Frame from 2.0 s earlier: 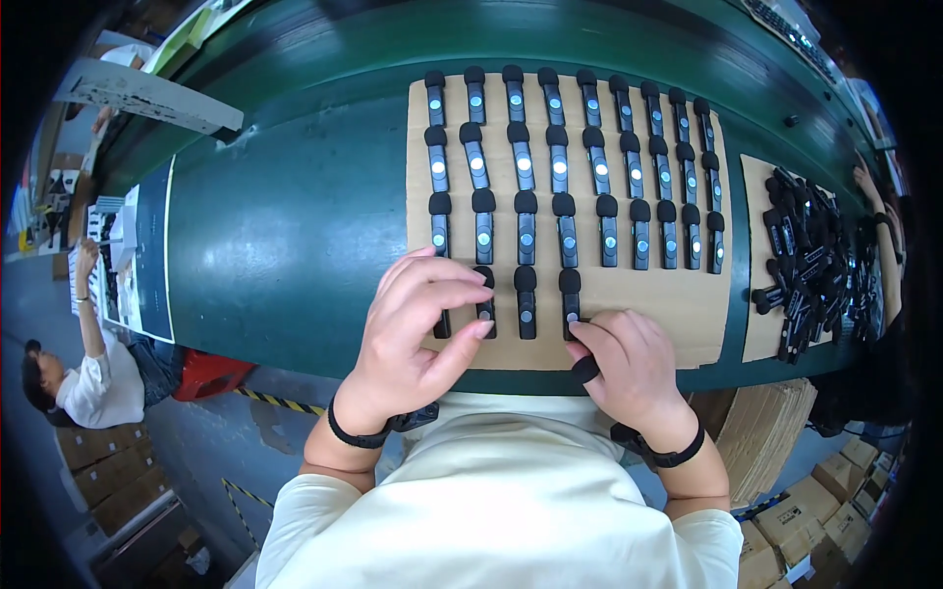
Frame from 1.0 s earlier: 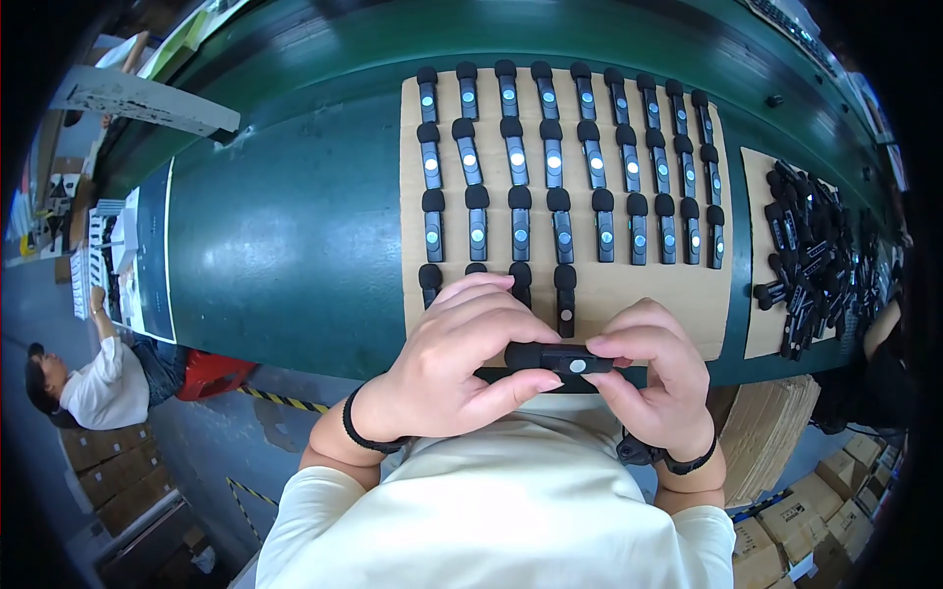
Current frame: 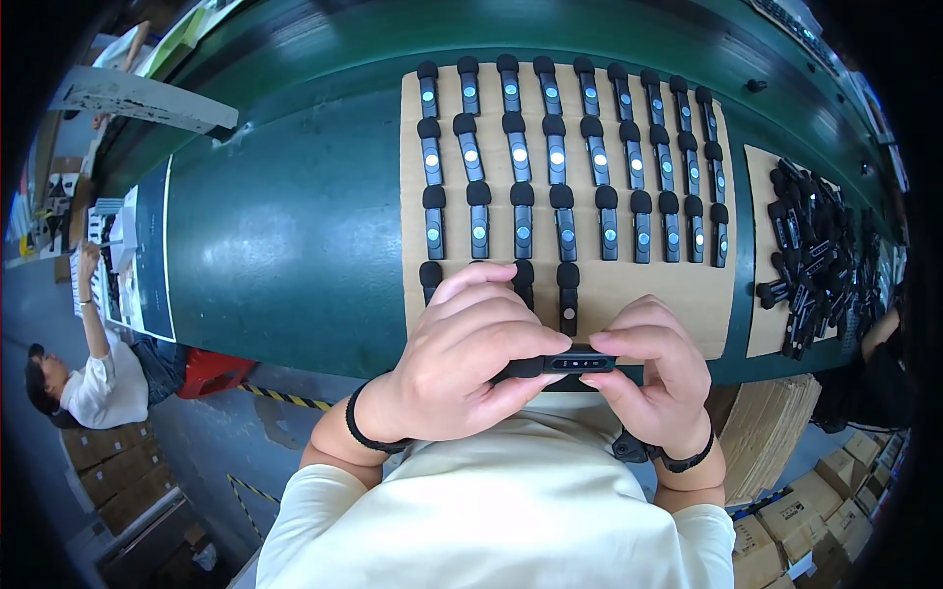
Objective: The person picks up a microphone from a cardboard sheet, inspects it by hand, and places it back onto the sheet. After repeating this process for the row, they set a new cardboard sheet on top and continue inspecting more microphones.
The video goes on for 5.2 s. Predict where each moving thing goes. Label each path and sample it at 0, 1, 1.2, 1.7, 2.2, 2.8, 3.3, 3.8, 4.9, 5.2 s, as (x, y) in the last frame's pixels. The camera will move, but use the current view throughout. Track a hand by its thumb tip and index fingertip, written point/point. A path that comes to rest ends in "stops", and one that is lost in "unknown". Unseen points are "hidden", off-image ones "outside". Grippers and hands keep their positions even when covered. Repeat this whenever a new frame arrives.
black clip-on microphone: (560, 364) (618, 319) (608, 306) (607, 295) stops
black clip-on microphone: (756, 85) (756, 85) (756, 85) (756, 85) (756, 85) (778, 65) (716, 345) (638, 382) (672, 314) (642, 320)
left hand: (545, 376)/(560, 342) (500, 340)/(501, 311) (426, 295)/(418, 272) (382, 256)/(379, 240) (364, 228)/(363, 210) (363, 243)/(358, 231) (480, 324)/(476, 297) (581, 395)/(570, 330) (504, 329)/(510, 299) (464, 307)/(467, 282)
right hand: (577, 379)/(597, 340) (625, 347)/(630, 328) (618, 350)/(615, 340) (649, 333)/(646, 313) (735, 97)/(732, 76) (738, 102)/(736, 83) (661, 352)/(683, 315) (598, 374)/(615, 344) (656, 338)/(667, 314) (637, 356)/(642, 327)

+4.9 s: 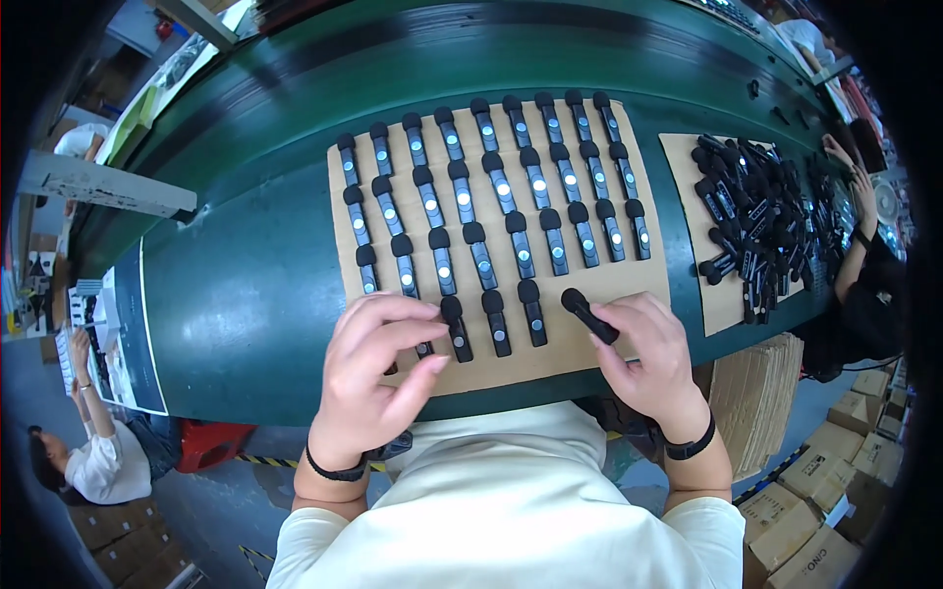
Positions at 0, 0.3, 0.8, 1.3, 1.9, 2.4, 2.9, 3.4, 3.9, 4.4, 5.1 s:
black clip-on microphone: (589, 315) (572, 327) (568, 303) stops
black clip-on microphone: hidden hidden hidden hidden (747, 264) (746, 262) (752, 250) (562, 362) (523, 376) (529, 368) (630, 306)
left hand: (440, 360)/(436, 332) (404, 347)/(399, 325) (386, 336)/(386, 318) (378, 328)/(376, 316) (382, 323)/(380, 312) (382, 327)/(381, 317) (396, 336)/(393, 323) (523, 389)/(524, 338) (516, 389)/(522, 353) (516, 385)/(518, 356) (419, 359)/(413, 340)
right hand: (595, 341)/(596, 316) (586, 362)/(580, 334) (609, 334)/(607, 303) (742, 258)/(747, 245) (734, 267)/(750, 252) (742, 271)/(752, 248) (762, 269)/(758, 251) (604, 374)/(577, 340) (555, 396)/(552, 349) (556, 380)/(558, 341) (636, 336)/(640, 318)

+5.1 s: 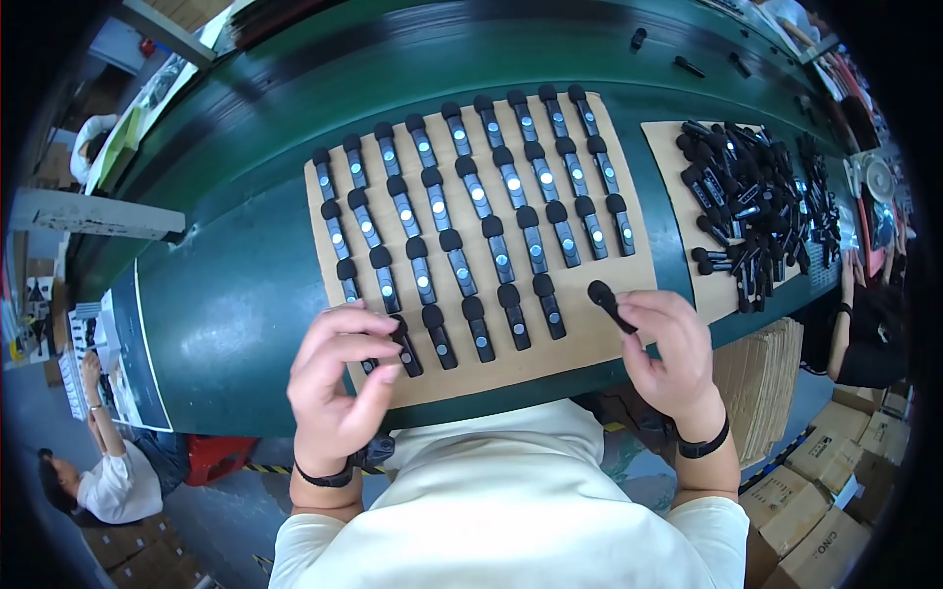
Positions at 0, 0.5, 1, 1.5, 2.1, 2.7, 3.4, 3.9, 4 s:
black clip-on microphone: (611, 306) (582, 303) (575, 294) stops
black clip-on microphone: (638, 40) (638, 40) (638, 40) (638, 40) outside (573, 259) (464, 407) (458, 411) (451, 408)
black clip-on microphone: (688, 66) (688, 66) (688, 66) (650, 55) (662, 90) (684, 302) (518, 482) (508, 458) (503, 457)
left hand: (401, 369)/(393, 351) (323, 338)/(321, 332) (304, 312)/(302, 308) (278, 303)/(277, 301) (277, 304)/(276, 302) (376, 357)/(368, 337) (474, 416)/(462, 378) stops
right hand: (622, 334)/(624, 316) (596, 344)/(594, 336) (671, 248)/(670, 210) (650, 68)/(648, 54) (586, 45)/(576, 33) (642, 281)/(629, 259) (507, 394)/(508, 376) stops

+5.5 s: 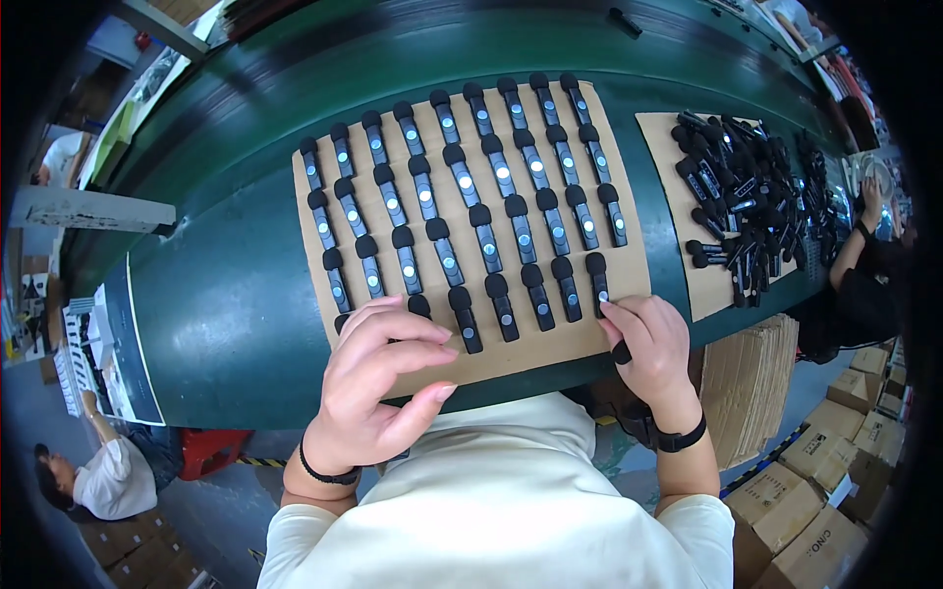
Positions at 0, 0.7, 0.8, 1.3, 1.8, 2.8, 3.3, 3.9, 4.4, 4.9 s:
black clip-on microphone: (620, 350) (492, 377) (481, 378) (460, 376) (458, 374) (634, 289) (631, 274) stops
black clip-on microphone: (625, 22) (625, 22) (625, 22) (625, 22) (625, 22) (625, 22) (625, 22) (625, 22) (625, 22) outside
left hand: (449, 387)/(441, 355) (466, 392)/(471, 361) (456, 391)/(460, 360) (459, 387)/(458, 352) (462, 384)/(457, 350) (332, 345)/(326, 333) (298, 320)/(302, 313) (279, 313)/(281, 307) (283, 387)/(257, 363) (287, 392)/(258, 365)
right hand: (608, 327)/(610, 310) (509, 382)/(480, 331) (507, 386)/(482, 335) (495, 376)/(486, 344) (504, 370)/(492, 350) (640, 322)/(645, 316) (633, 317)/(639, 303) (711, 298)/(718, 283) (559, 41)/(530, 23) (506, 35)/(494, 35)

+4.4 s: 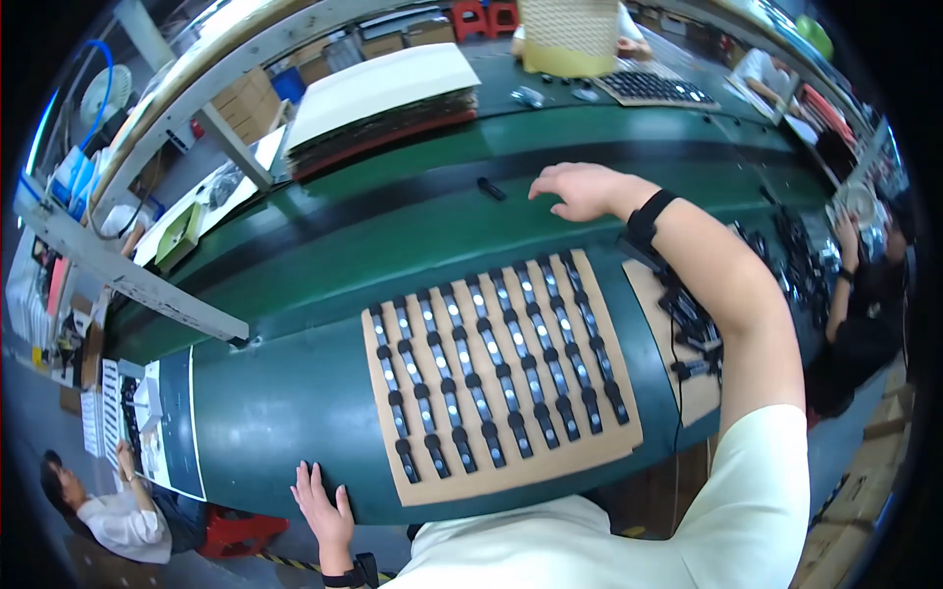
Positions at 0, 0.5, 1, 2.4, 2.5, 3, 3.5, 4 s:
black clip-on microphone: (491, 188) (498, 191) (648, 279) (639, 273) (639, 273) hidden hidden hidden
plain cardboard sheet: hidden hidden hidden (799, 463) (828, 448) (522, 355) (489, 375) (496, 377)
left hand: (335, 491)/(314, 469) (338, 496)/(314, 470) (334, 490)/(310, 468) (310, 457)/(293, 439) (310, 456)/(292, 436) (395, 435)/(403, 392) (399, 420)/(385, 402) (404, 387)/(376, 374)
right hand: (557, 211)/(535, 197) (518, 201)/(509, 201) (658, 303)/(648, 289) (857, 500)/(864, 489) unknown

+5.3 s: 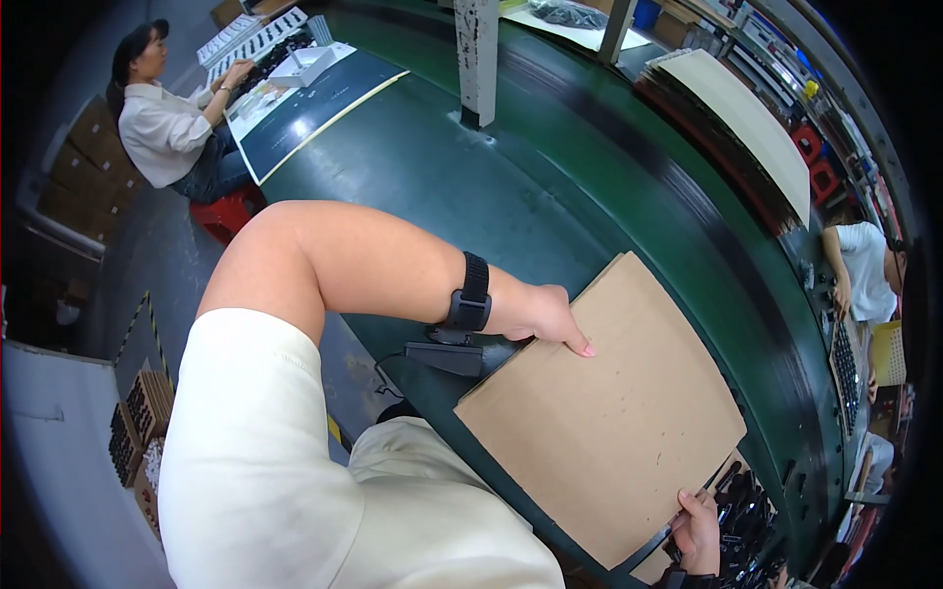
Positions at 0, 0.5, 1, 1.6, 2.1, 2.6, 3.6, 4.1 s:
plain cardboard sheet: (607, 409) (568, 363) (455, 259) (409, 200) (402, 193) (397, 192) (485, 239) (606, 412)
stack of cardboard sheets with rows of microphones: (604, 412) (565, 368) (452, 263) (408, 199) (402, 191) (408, 182) stops
left hand: (590, 357)/(564, 337) (534, 290)/(515, 282) (399, 188)/(398, 186) (351, 139)/(352, 140) (348, 134)/(349, 136) (341, 120)/(333, 121) (305, 139)/(313, 136) (517, 333)/(524, 308)
right hand: (683, 490)/(680, 474) (659, 449)/(656, 434) (543, 324)/(552, 325) (456, 239)/(464, 249) (448, 224)/(461, 235) (468, 228)/(491, 235) (534, 375)/(562, 338) (617, 510)/(661, 495)

